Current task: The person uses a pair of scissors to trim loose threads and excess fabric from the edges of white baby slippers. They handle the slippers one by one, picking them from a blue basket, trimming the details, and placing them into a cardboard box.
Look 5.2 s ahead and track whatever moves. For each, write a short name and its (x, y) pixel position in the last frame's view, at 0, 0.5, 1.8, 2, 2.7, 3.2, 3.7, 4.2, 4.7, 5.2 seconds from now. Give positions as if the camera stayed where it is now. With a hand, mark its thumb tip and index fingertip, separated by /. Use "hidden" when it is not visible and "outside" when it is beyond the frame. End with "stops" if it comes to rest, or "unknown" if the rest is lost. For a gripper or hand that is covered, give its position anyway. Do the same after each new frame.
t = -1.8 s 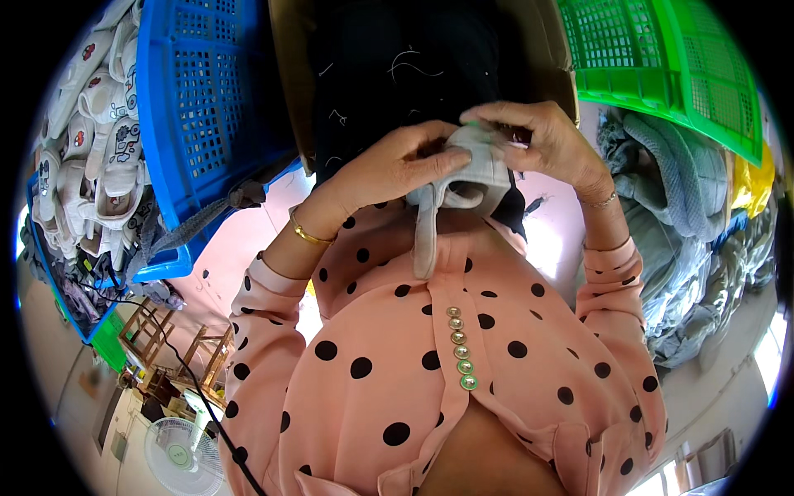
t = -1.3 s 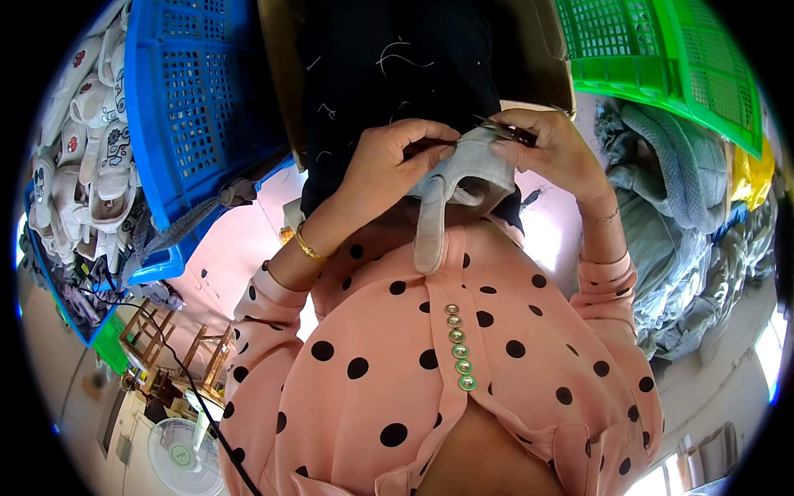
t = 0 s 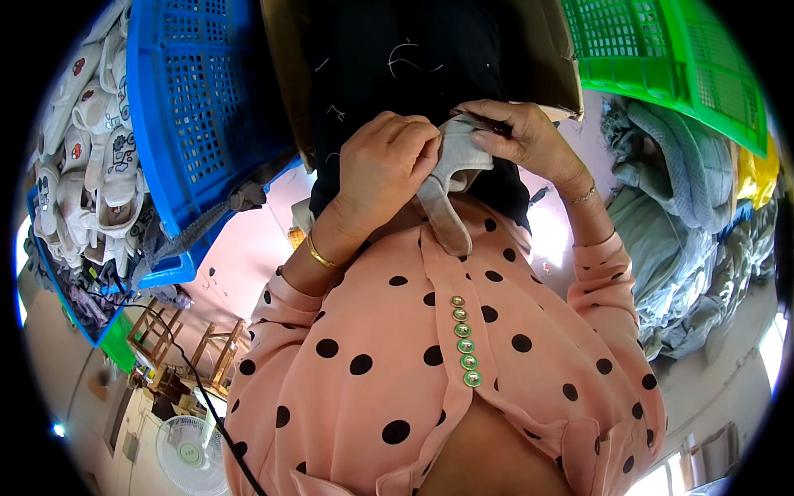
white baby slipper with tractor design: (454, 155) (435, 156) (437, 168) (438, 169) (434, 171) (433, 168) (443, 167) (447, 173) (428, 170) (448, 167)
small thread-snip scissors: (486, 123) (488, 122) (475, 133) (476, 134) (475, 138) (475, 133) (478, 130) (464, 136) (457, 125) (486, 217)
left hand: (430, 139)/(433, 135) (458, 401)/(497, 406) (432, 147)/(428, 135) (427, 142)/(422, 138) (413, 161)/(415, 150) (402, 107)/(415, 120) (433, 121)/(426, 150) (436, 128)/(429, 158) (363, 161)/(380, 115) (419, 212)/(444, 177)
right hand: (470, 139)/(461, 109) (470, 138)/(459, 109) (466, 150)/(456, 118) (464, 152)/(454, 119) (465, 154)/(455, 120) (463, 152)/(454, 120) (469, 150)/(493, 133) (461, 152)/(496, 137) (450, 138)/(484, 127) (465, 240)/(477, 202)

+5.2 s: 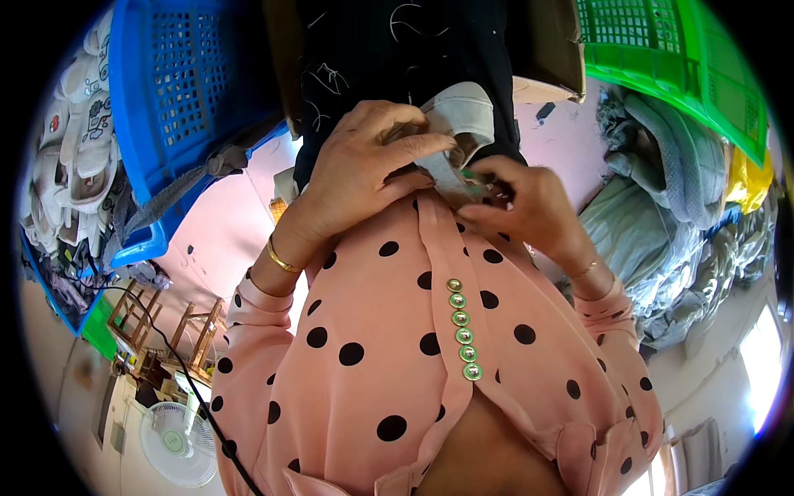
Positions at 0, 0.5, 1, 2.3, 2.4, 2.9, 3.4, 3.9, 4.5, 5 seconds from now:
white baby slipper with tractor design: (452, 134) (453, 135) (446, 126) (446, 156) (446, 156) (447, 157) (444, 158) (446, 158) (445, 160) (427, 145)
small thread-snip scissors: (489, 190) (518, 107) (521, 128) (534, 118) (534, 117) (533, 113) (523, 103) (535, 129) (522, 125) (518, 92)
left hand: (416, 180)/(448, 142) (427, 135)/(437, 104) (418, 152)/(430, 122) (478, 108)/(476, 106) (481, 107)/(476, 105) (485, 110)/(480, 108) (475, 108)/(477, 105) (483, 105)/(482, 103) (481, 110)/(483, 102) (396, 37)/(405, 10)
right hand: (465, 213)/(479, 174) (493, 110)/(463, 129) (481, 149)/(473, 140) (522, 133)/(564, 133) (524, 132)/(568, 132) (530, 127)/(574, 128) (500, 115)/(495, 124) (529, 145)/(567, 144) (521, 138)/(563, 143) (500, 101)/(491, 124)

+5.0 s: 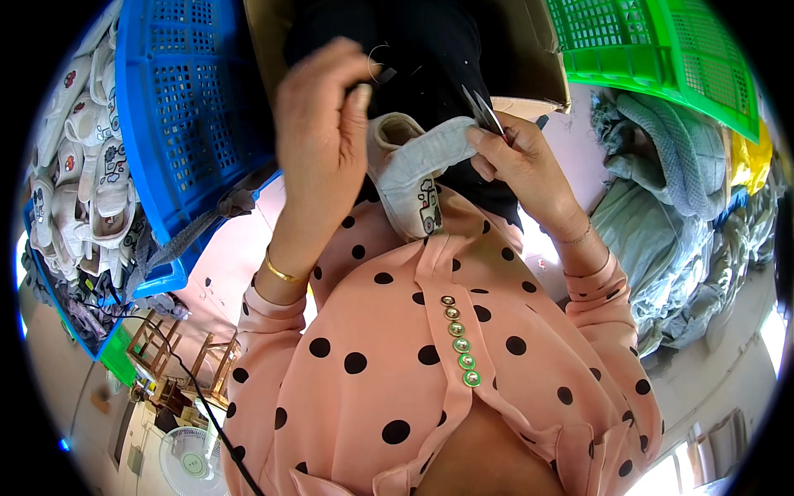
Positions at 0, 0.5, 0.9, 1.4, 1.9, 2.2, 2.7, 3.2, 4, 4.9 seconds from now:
white baby slipper with tractor design: (409, 180) (417, 186) (423, 221) (421, 216) (423, 216) (424, 216) (424, 216) (426, 215) (429, 198) (430, 207)
small thread-snip scissors: (488, 119) (499, 108) (478, 107) (464, 145) (461, 142) (462, 143) (461, 143) (478, 113) (478, 99) (469, 138)
left hand: (366, 88)/(370, 62) (419, 152)/(416, 132) (431, 166)/(436, 157) (427, 159)/(427, 154) (430, 156)/(430, 153) (430, 155)/(430, 153) (429, 156)/(429, 154) (432, 159)/(432, 155) (438, 142)/(435, 135) (422, 134)/(425, 134)
right hand: (471, 131)/(467, 153) (463, 126)/(481, 117) (451, 124)/(450, 133) (460, 162)/(498, 147) (458, 153)/(497, 146) (461, 156)/(500, 152) (457, 156)/(498, 152) (455, 126)/(472, 124) (458, 116)/(464, 133) (459, 152)/(503, 145)

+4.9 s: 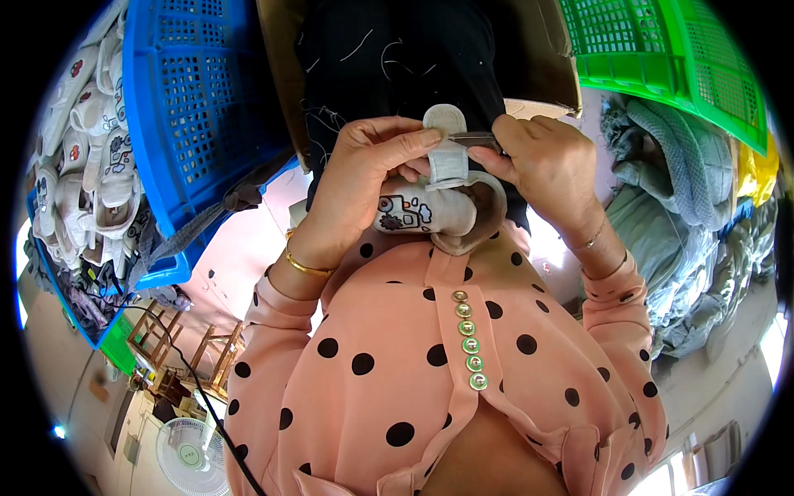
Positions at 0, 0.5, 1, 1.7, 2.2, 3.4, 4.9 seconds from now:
white baby slipper with tractor design: (439, 208) (439, 209) (430, 202) (422, 217) (425, 220) (426, 219) (438, 217)
small thread-snip scissors: (481, 140) (494, 91) (472, 145) (469, 146) (469, 175) (461, 172) (461, 131)
left hand: (434, 134)/(436, 134) (433, 139)/(441, 138) (421, 120)/(429, 125) (416, 158)/(421, 166) (418, 156)/(423, 169) (415, 157)/(421, 172) (428, 166)/(420, 151)
right hand: (471, 154)/(515, 148) (480, 106)/(504, 89) (446, 158)/(455, 146) (451, 164)/(471, 143) (451, 186)/(488, 171) (452, 184)/(493, 183) (441, 155)/(438, 163)

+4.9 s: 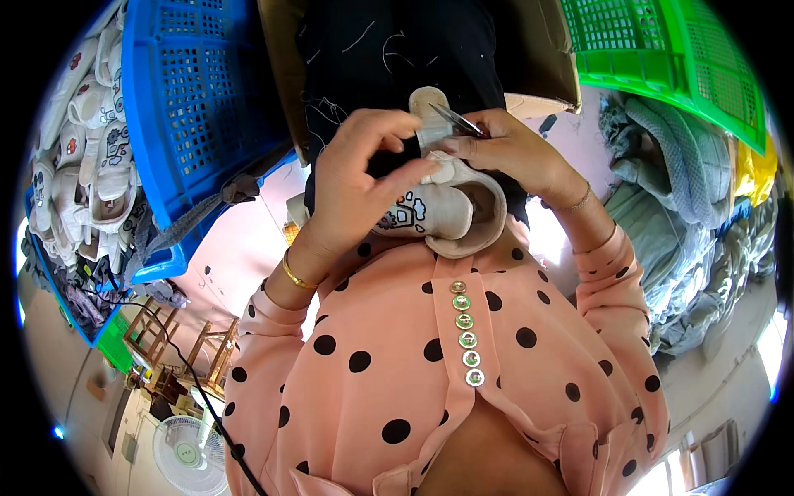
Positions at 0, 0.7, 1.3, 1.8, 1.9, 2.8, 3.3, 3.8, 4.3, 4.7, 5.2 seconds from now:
small thread-snip scissors: (463, 123) (472, 130) (462, 168) (458, 164) (469, 140) (460, 172) (460, 170) (458, 170) (476, 131) (476, 129) (486, 123)
left hand: (430, 157)/(421, 141) (434, 158)/(431, 160) (427, 157)/(429, 159) (427, 156)/(430, 162) (425, 157)/(427, 166) (420, 158)/(425, 165) (422, 156)/(425, 163) (423, 157)/(426, 164) (426, 155)/(422, 147) (343, 110)/(334, 106) (429, 167)/(427, 158)
right hand: (443, 146)/(439, 155) (450, 145)/(459, 145) (453, 185)/(495, 173) (444, 176)/(485, 169) (448, 168)/(483, 166) (452, 185)/(492, 176) (453, 183)/(493, 173) (449, 182)/(490, 173) (452, 151)/(447, 158) (453, 149)/(444, 159) (448, 121)/(450, 116)

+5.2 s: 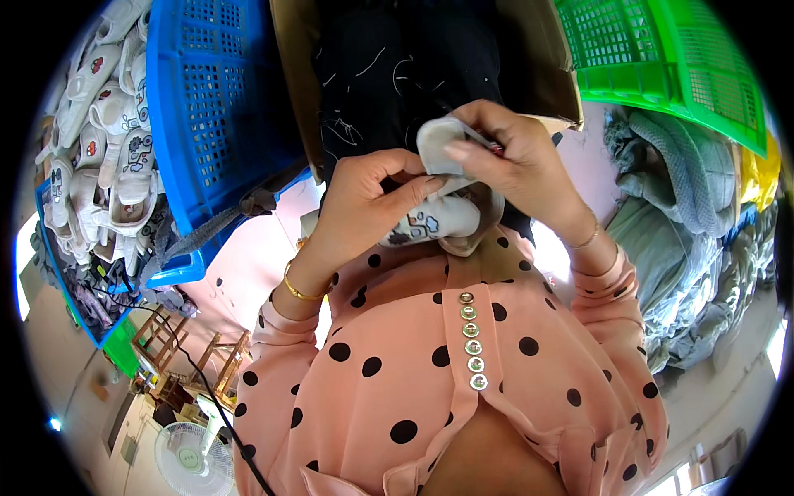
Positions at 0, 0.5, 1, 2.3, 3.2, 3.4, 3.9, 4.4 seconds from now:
white baby slipper with tractor design: (440, 216) (438, 155) (421, 158) (457, 149) (437, 110) (434, 85) (436, 112) (425, 139)
small thread-snip scissors: (486, 144) (514, 73) (539, 33) (517, 62) (542, 67) (548, 67) (532, 87) (526, 96)
left hand: (435, 185)/(433, 176) (404, 119)/(403, 117) (324, 65)/(339, 78) (442, 103)/(440, 93) (366, 83)/(380, 80) (400, 143)/(415, 125) (440, 171)/(440, 142) (322, 76)/(332, 78)
right hand: (451, 143)/(454, 138) (479, 78)/(467, 104) (499, 40)/(477, 54) (471, 47)/(484, 34) (517, 72)/(497, 72) (517, 75)/(490, 67) (498, 96)/(475, 78) (490, 106)/(470, 86)

